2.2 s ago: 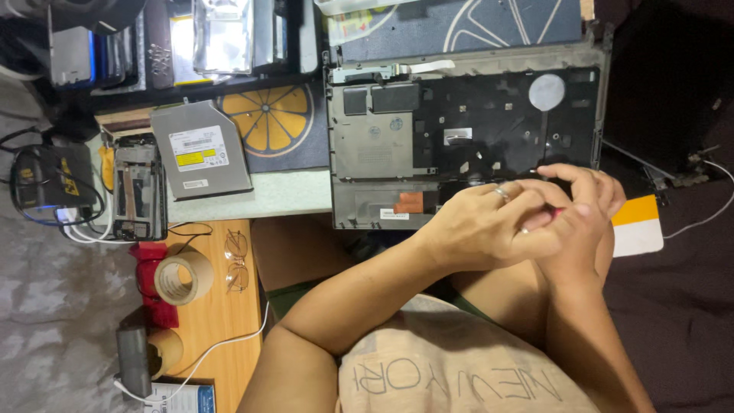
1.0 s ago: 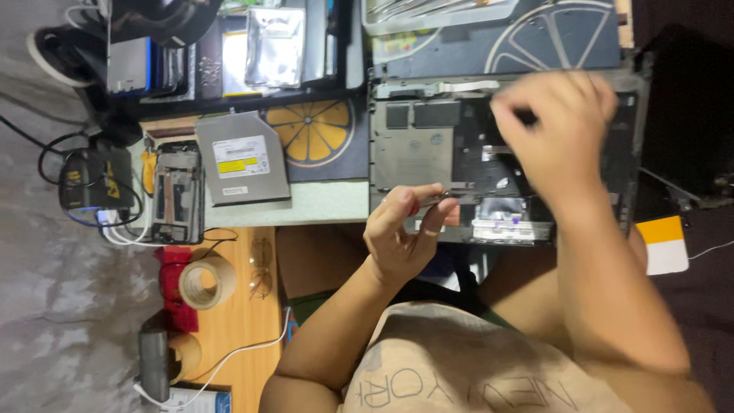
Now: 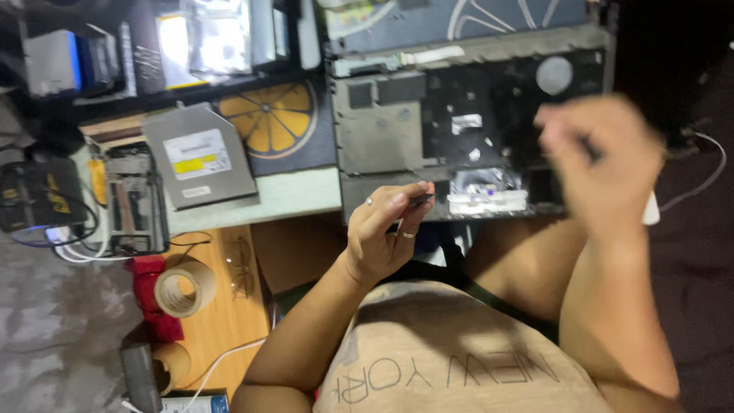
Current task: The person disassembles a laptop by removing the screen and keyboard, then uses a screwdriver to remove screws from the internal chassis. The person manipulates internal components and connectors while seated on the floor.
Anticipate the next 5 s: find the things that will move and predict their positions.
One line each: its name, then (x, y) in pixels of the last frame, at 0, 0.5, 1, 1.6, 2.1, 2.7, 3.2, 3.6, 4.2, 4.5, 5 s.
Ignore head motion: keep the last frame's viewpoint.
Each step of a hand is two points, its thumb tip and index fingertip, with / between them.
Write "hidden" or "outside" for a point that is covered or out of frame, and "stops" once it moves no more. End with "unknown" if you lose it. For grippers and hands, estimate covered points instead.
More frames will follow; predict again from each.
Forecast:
small metal screwdriver with red cap: (417, 201) (441, 200) (450, 199) (455, 209) (499, 215) (467, 193) (483, 201) (490, 199) (480, 209) (473, 200) (439, 201)
left hand: (425, 201)/(401, 194) (446, 208)/(435, 201) (451, 203)/(445, 196) (458, 211)/(468, 207) (490, 229)/(519, 218) (487, 208)/(502, 198) (481, 212)/(493, 196) (483, 224)/(507, 208) (477, 222)/(499, 202) (473, 207)/(485, 189) (447, 198)/(425, 192)
right hand: (537, 134)/(539, 125) (479, 205)/(472, 185) (473, 205)/(474, 184) (472, 204)/(475, 184) (466, 204)/(462, 192) (466, 199)/(463, 189) (464, 196)/(465, 185) stops

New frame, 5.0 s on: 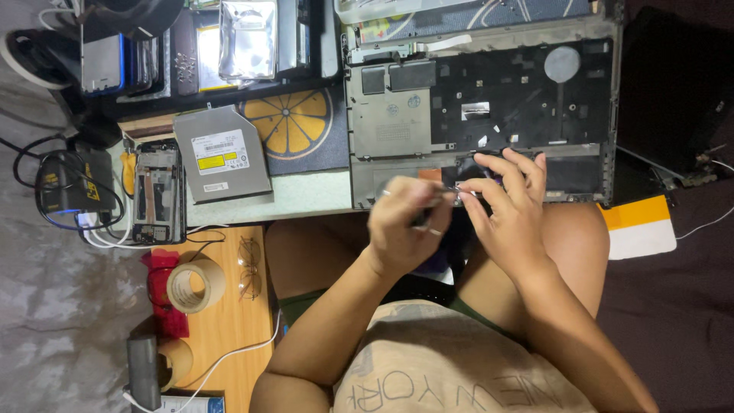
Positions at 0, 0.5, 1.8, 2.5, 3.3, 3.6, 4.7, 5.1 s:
small metal screwdriver with red cap: (436, 195) (404, 152) (416, 155) (524, 206) (528, 204) (552, 231) (558, 217) (572, 235)
left hand: (445, 195)/(422, 183) (408, 157)/(374, 125) (425, 161)/(392, 131) (512, 209)/(528, 188) (512, 208)/(531, 187) (540, 242)/(578, 234) (550, 239)/(573, 233) (554, 244)/(575, 241)
right hand: (464, 196)/(467, 192) (482, 122)/(488, 122) (513, 215)/(525, 195) (514, 213)/(526, 199) (515, 212)/(527, 198) (526, 218)/(528, 205) (534, 208)/(533, 195) (530, 215)/(530, 199)

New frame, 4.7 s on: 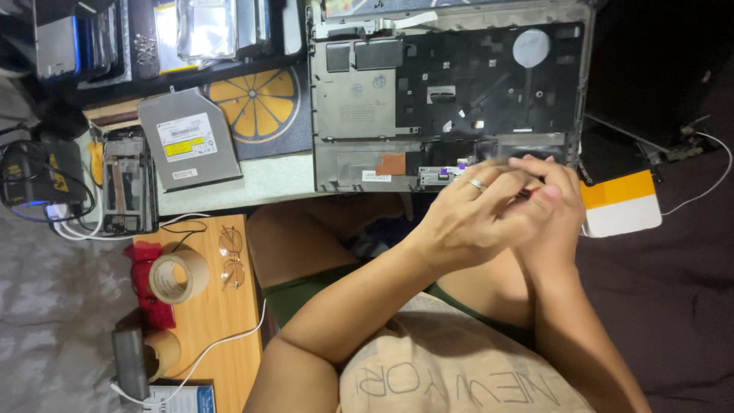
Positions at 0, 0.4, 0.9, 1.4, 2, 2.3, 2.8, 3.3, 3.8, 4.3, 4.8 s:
small metal screwdriver with red cap: (530, 194) (544, 212) (531, 209) (516, 197) (527, 207) (513, 198) (390, 147) (356, 151) (331, 170) (331, 156) (438, 156)
left hand: (522, 217)/(544, 210) (527, 222)/(546, 219) (523, 227)/(521, 223) (515, 215)/(539, 205) (509, 211)/(526, 188) (496, 209)/(510, 186) (401, 148)/(355, 129) (361, 150)/(325, 121) (338, 171)/(302, 143) (342, 159)/(306, 129) (437, 166)/(415, 139)
right hand: (511, 186)/(510, 173) (507, 194)/(506, 177) (511, 191)/(512, 178) (506, 195)/(509, 183) (507, 189)/(508, 183) (505, 193)/(506, 181) (496, 188)/(500, 184) (520, 127)/(525, 127) (402, 11)/(405, 8) (484, 34)/(486, 28) (499, 185)/(508, 173)

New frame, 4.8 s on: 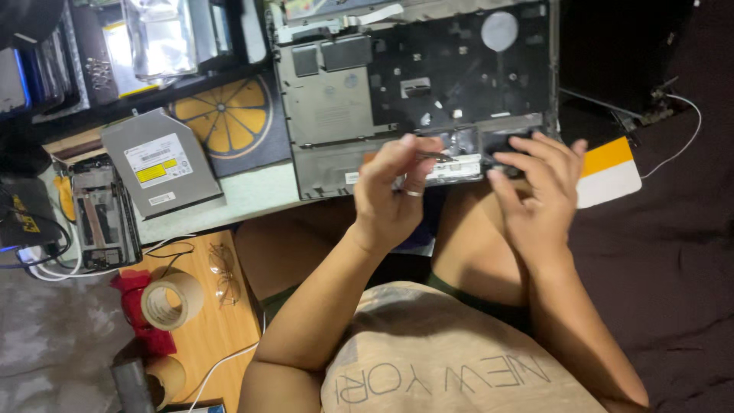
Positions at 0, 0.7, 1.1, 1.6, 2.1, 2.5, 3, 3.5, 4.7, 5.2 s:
small metal screwdriver with red cap: (431, 155) (501, 174) (528, 162) (518, 153) (522, 160) (519, 165) (540, 165) (488, 149) (306, 133) (325, 135)
left hand: (430, 163)/(407, 141) (497, 194)/(518, 176) (508, 184)/(547, 165) (511, 175)/(541, 153) (502, 176)/(531, 166) (506, 173)/(531, 157) (520, 188)/(531, 174) (484, 164)/(498, 144) (319, 123)/(277, 103) (332, 136)/(292, 112)
right hand: (491, 174)/(499, 161) (491, 178)/(495, 164) (500, 175)/(504, 158) (492, 178)/(501, 169) (506, 169)/(502, 162) (490, 171)/(498, 164) (518, 158)/(519, 141) (486, 166)/(491, 161) (433, 34)/(435, 33) outside

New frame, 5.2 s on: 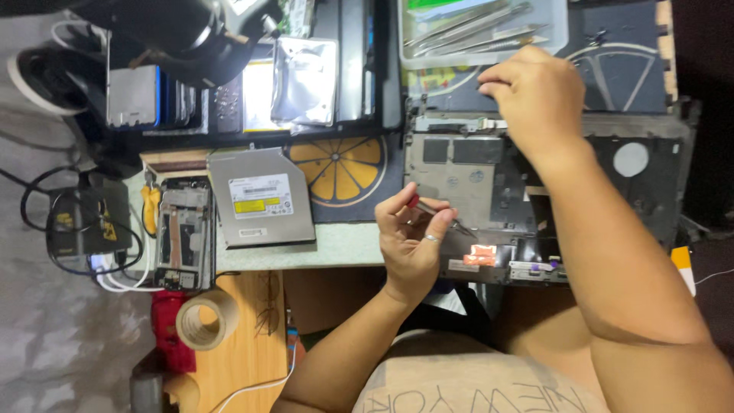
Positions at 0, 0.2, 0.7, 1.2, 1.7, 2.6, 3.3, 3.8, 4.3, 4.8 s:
small metal screwdriver with red cap: (439, 216) (440, 218) (442, 218) (442, 220) (443, 223) (510, 271) (535, 293) (545, 304) (558, 308) (557, 303)
left hand: (446, 217)/(412, 188) (447, 218)/(414, 189) (450, 219)/(416, 190) (450, 221)/(418, 193) (451, 223)/(418, 192) (507, 270)/(505, 267) (533, 300)/(561, 296) (549, 307)/(582, 310) (552, 313)/(594, 317) (545, 302)/(578, 304)
right hand: (485, 87)/(486, 80) (490, 86)/(490, 80) (495, 84)/(493, 86) (483, 88)/(487, 86) (514, 83)/(507, 69) (509, 284)/(521, 260) (522, 281)/(523, 260) (529, 278)/(521, 262) (528, 276)/(520, 263) (527, 272)/(522, 262)

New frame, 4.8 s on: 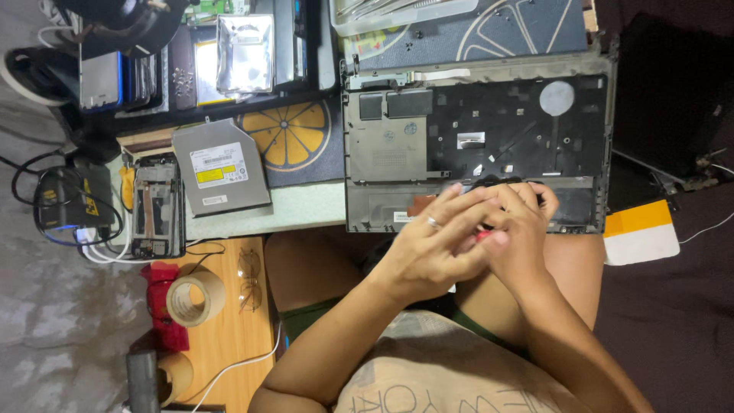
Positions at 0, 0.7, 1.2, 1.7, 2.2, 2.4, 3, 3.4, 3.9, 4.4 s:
small metal screwdriver with red cap: (482, 235) (474, 232) (463, 224) (471, 231) (461, 222) (460, 213) (395, 186) (380, 170) (389, 180) (384, 174)
left hand: (476, 238)/(495, 231) (475, 242)/(494, 233) (469, 226)/(486, 217) (468, 231)/(486, 222) (461, 227)/(478, 212) (464, 222)/(468, 200) (413, 187)/(365, 165) (392, 174)/(352, 145) (400, 182)/(362, 151) (396, 181)/(357, 151)
right hand: (468, 218)/(464, 209) (469, 213)/(462, 205) (464, 219)/(459, 211) (464, 216)/(460, 210) (466, 214)/(470, 212) (464, 215)/(469, 210) (457, 211)/(462, 210) (445, 94)/(455, 97) (421, 44)/(427, 45) (508, 130)/(510, 125)

